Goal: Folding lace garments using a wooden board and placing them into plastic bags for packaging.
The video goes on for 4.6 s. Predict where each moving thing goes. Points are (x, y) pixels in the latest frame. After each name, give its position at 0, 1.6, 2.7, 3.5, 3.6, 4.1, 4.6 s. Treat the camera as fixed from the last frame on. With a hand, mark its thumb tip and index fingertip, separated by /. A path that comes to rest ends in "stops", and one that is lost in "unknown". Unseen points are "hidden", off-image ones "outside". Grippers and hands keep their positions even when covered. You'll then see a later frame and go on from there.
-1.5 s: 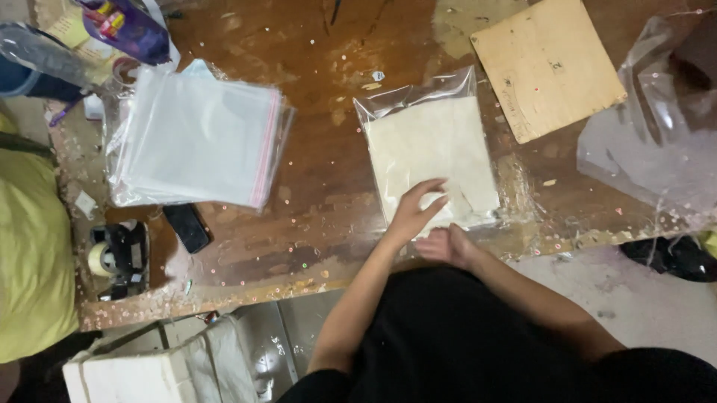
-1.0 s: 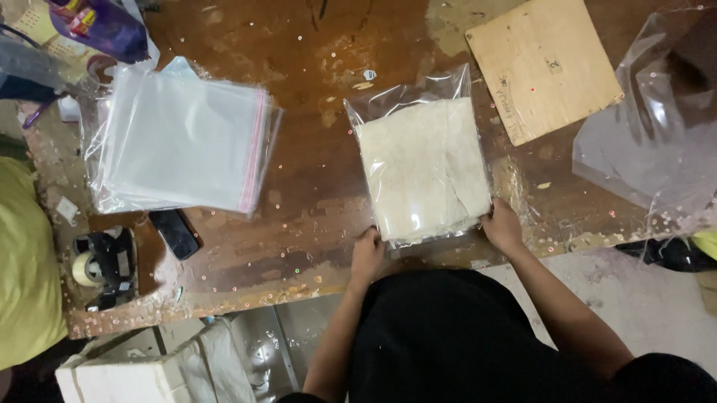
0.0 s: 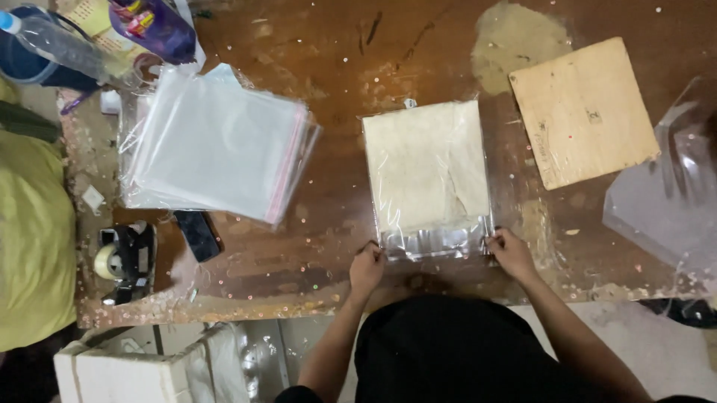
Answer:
folded cream garment in clear plastic bag: (428, 174) (424, 194) (427, 193) (426, 189) (420, 178) hidden hidden
left hand: (381, 257)/(381, 254) (369, 255)/(377, 261) (374, 241)/(370, 243) (372, 229)/(376, 223) (365, 225)/(367, 218) (359, 212)/(347, 198) (357, 215)/(345, 202)
right hand: (490, 245)/(493, 241) outside (485, 235)/(485, 238) (416, 255)/(405, 254) (405, 242)/(393, 242) (446, 37)/(455, 13) (425, 170)/(430, 154)

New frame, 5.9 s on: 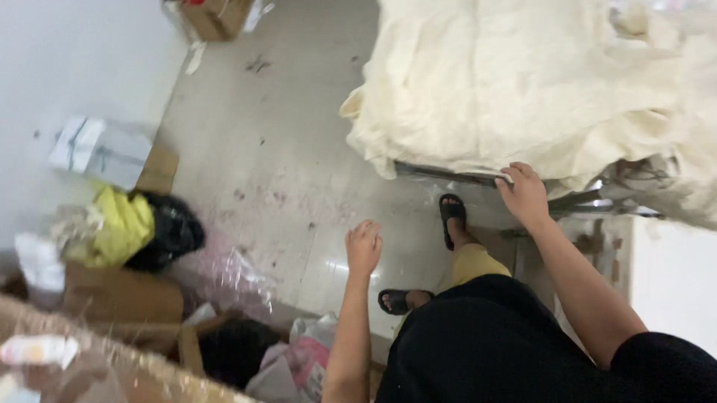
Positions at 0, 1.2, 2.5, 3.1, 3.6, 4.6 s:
cream lace blouse: (482, 78) (489, 35) (367, 86) outside outside outside
left hand: (377, 235)/(379, 228) (388, 16)/(376, 23) (231, 228)/(238, 227) outside outside outside
right hand: (497, 180)/(502, 170) (576, 6)/(592, 4) outside (222, 273)/(216, 274) outside outside

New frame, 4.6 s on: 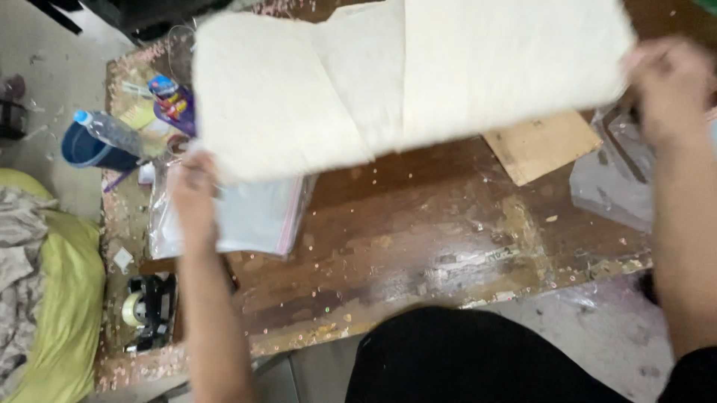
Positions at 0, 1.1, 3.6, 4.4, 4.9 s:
cream lace blouse: (403, 84) (418, 188) (419, 185) (417, 176) (424, 177)
left hand: (210, 169)/(210, 163) (325, 283)/(324, 276) (351, 186)/(341, 173) (382, 268)/(380, 253) (334, 276)/(330, 281)
right hand: (629, 65)/(635, 59) (550, 249)/(551, 244) (553, 122)/(583, 131) (458, 250)/(462, 231) (557, 217)/(561, 220)

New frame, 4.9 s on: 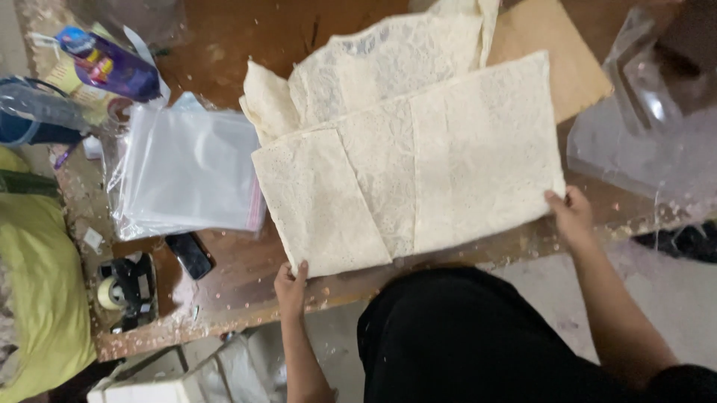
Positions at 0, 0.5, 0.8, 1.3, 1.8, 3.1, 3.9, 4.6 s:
cream lace blouse: (398, 151) (402, 164) (402, 160) (401, 156) (397, 158) (396, 172) (410, 166) (408, 152)
square wooden board: (557, 56) (557, 56) (557, 56) (535, 54) outside (370, 65) stops
left hand: (304, 263)/(302, 267) (352, 262)/(333, 244) (424, 260)/(418, 235) (436, 256)/(438, 230) (422, 245)/(427, 227) (315, 258)/(292, 256) (403, 244)/(414, 228) (334, 242)/(309, 230)
right hand: (543, 197)/(549, 197) (517, 217)/(533, 204) (465, 215)/(459, 201) (552, 81)/(588, 79) outside (351, 175)/(346, 157) (405, 167)/(417, 159) (269, 142)/(275, 123)

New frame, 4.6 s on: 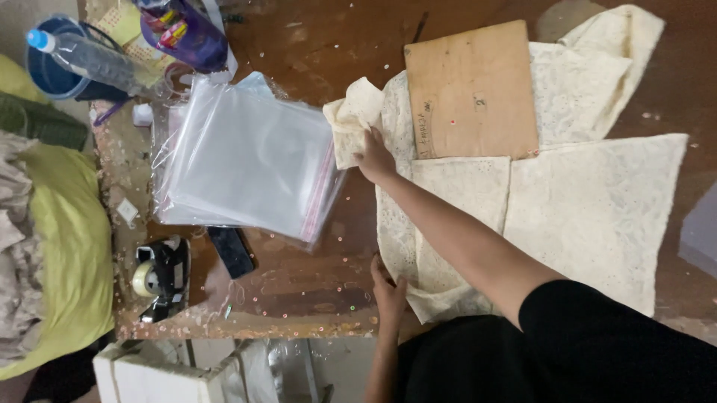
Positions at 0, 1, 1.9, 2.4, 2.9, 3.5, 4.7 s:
cream lace blouse: (515, 201) (538, 227) (546, 219) (543, 206) (546, 218) (545, 217) (538, 203)
left hand: (405, 277)/(378, 256) (466, 288)/(473, 275) (461, 327)/(465, 314) (460, 319)/(463, 308) (470, 327)/(470, 309) (471, 331)/(469, 305) (633, 276)/(645, 274)
right hand: (353, 151)/(361, 129) (479, 310)/(494, 297) (486, 276)/(483, 261) (433, 152)/(431, 122) (677, 187)/(697, 172) (518, 311)/(519, 305) (639, 162)/(648, 158)

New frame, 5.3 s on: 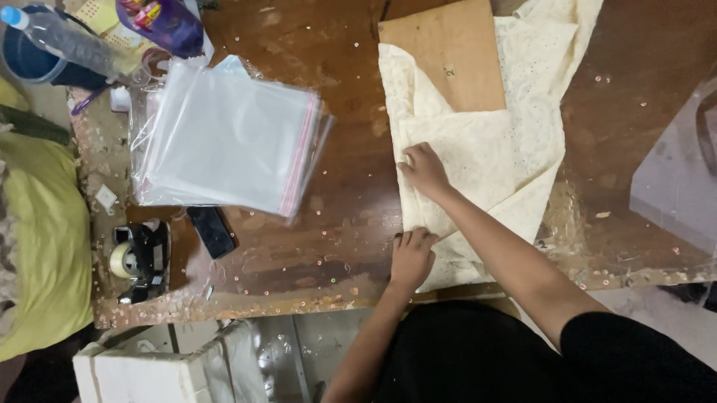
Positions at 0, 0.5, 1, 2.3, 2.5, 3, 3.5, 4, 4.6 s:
cream lace blouse: (476, 168) (481, 158) (465, 161) (466, 188) (455, 183) (444, 160) (440, 143) (451, 159) (453, 138)
left hand: (428, 250)/(435, 240) (485, 204)/(485, 193) (514, 252)/(497, 253) (461, 294)/(456, 276) (455, 285)/(446, 267) (310, 121)/(293, 116) (290, 99)/(284, 97) (333, 166)/(318, 170) (353, 114)/(333, 101)
right hand: (402, 165)/(405, 155) (552, 124)/(566, 117) (499, 64)/(516, 46) (497, 285)/(490, 275) (477, 248)/(476, 228) (445, 242)/(441, 219) (443, 232)/(440, 211) (460, 229)/(456, 218) (424, 150)/(424, 126)

